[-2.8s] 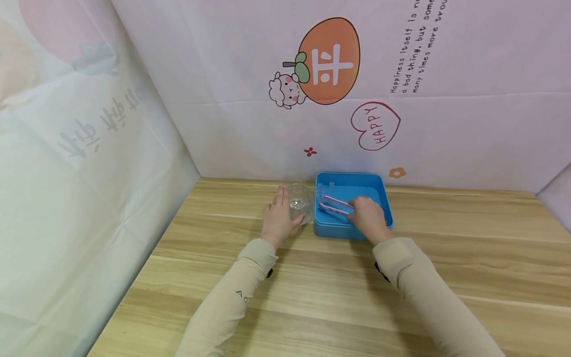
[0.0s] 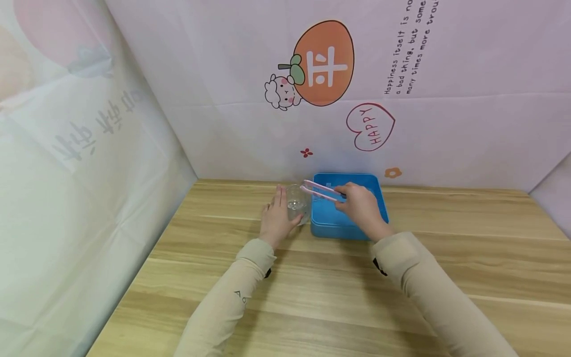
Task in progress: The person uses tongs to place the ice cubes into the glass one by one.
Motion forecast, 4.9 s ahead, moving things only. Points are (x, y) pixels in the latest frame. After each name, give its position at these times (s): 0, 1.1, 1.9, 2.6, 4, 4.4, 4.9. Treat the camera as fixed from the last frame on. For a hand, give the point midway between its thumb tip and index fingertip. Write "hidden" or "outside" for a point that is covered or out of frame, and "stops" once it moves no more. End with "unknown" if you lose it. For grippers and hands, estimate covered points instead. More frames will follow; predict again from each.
pink tongs: (323, 191) (316, 199) (325, 190) (336, 187) (337, 193) stops
right hand: (341, 197) (333, 205) (342, 196) (352, 192) (352, 198) stops

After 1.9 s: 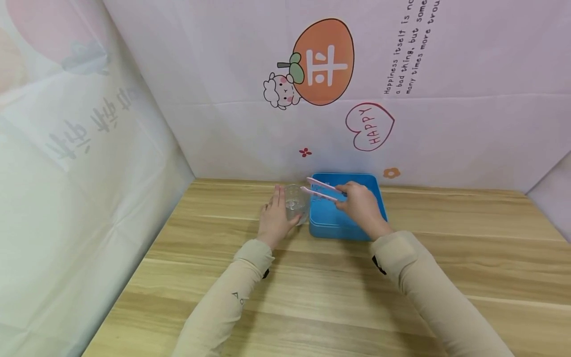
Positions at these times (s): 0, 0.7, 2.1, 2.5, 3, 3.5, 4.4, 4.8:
pink tongs: (324, 190) (335, 187) (336, 193) stops

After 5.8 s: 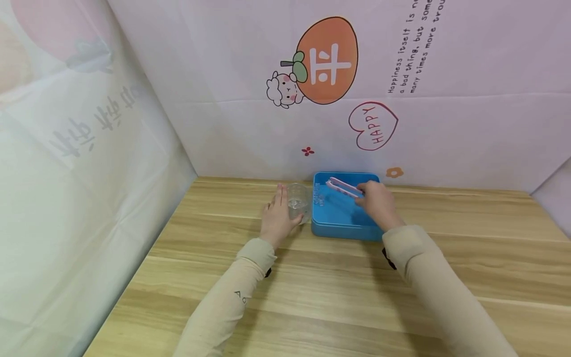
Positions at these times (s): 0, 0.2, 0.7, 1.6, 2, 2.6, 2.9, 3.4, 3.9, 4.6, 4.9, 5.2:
pink tongs: (346, 188) (346, 188) (338, 188) (321, 199) (320, 200) (331, 192) (334, 197) (336, 205) (333, 207) (335, 206) (340, 201) (339, 194)
clear ice cube: (330, 181) (329, 181) (320, 181) (303, 194) hidden hidden hidden hidden hidden hidden hidden hidden
clear ice cube: (321, 201) (321, 201) (321, 201) (321, 201) (321, 201) (321, 201) (321, 201) (321, 201) (319, 202) (321, 201) (324, 195) (322, 187)
right hand: (362, 195) (362, 195) (355, 196) (339, 204) (338, 205) (347, 199) (351, 203) (353, 209) (350, 211) (352, 211) (356, 206) (356, 201)

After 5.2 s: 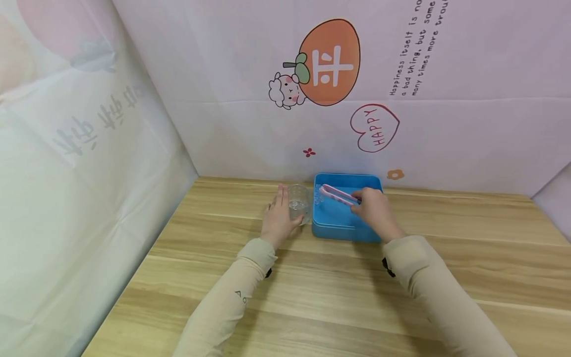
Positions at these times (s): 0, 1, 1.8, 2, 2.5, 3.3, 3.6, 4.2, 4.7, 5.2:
pink tongs: (340, 195) (320, 200) (320, 198) (323, 193) (333, 183) (341, 201) (339, 203) stops
clear ice cube: (323, 188) (302, 195) hidden hidden hidden hidden hidden hidden hidden hidden
right hand: (356, 202) (338, 206) (339, 205) (340, 200) (350, 191) (357, 205) (354, 207) stops

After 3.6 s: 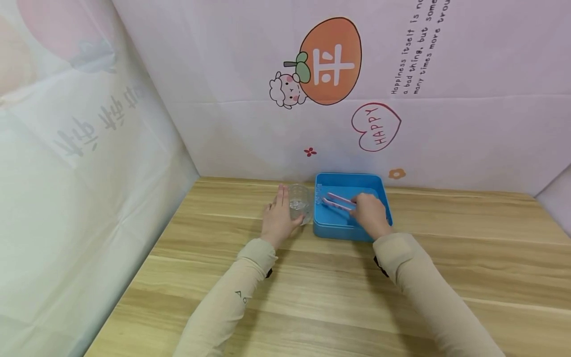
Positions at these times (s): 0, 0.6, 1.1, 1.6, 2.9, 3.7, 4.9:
pink tongs: (340, 202) (338, 203) (336, 200) (338, 201) (329, 187) (321, 199) (326, 186)
clear ice cube: (326, 197) (325, 196) (324, 195) (325, 195) (311, 180) (304, 193) hidden
right hand: (356, 207) (354, 206) (351, 204) (354, 204) (347, 193) (339, 204) (345, 193)

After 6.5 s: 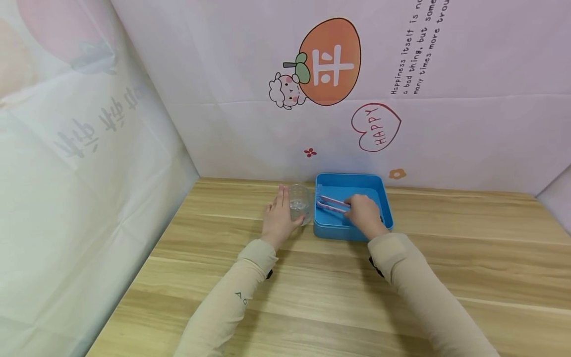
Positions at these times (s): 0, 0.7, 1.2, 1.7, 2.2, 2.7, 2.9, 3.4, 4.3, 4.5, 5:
pink tongs: (335, 204) (334, 204) (336, 202) (339, 202) (333, 200) (336, 200) (338, 201) (341, 200) (344, 191) (338, 192) (325, 198)
clear ice cube: (319, 199) (321, 199) (324, 197) (324, 196) (324, 196) (325, 196) (326, 196) (328, 195) (326, 184) (320, 185) (306, 191)
right hand: (350, 208) (349, 206) (352, 205) (356, 206) (349, 209) (352, 207) (353, 206) (357, 205) (362, 198) (355, 198) (342, 204)

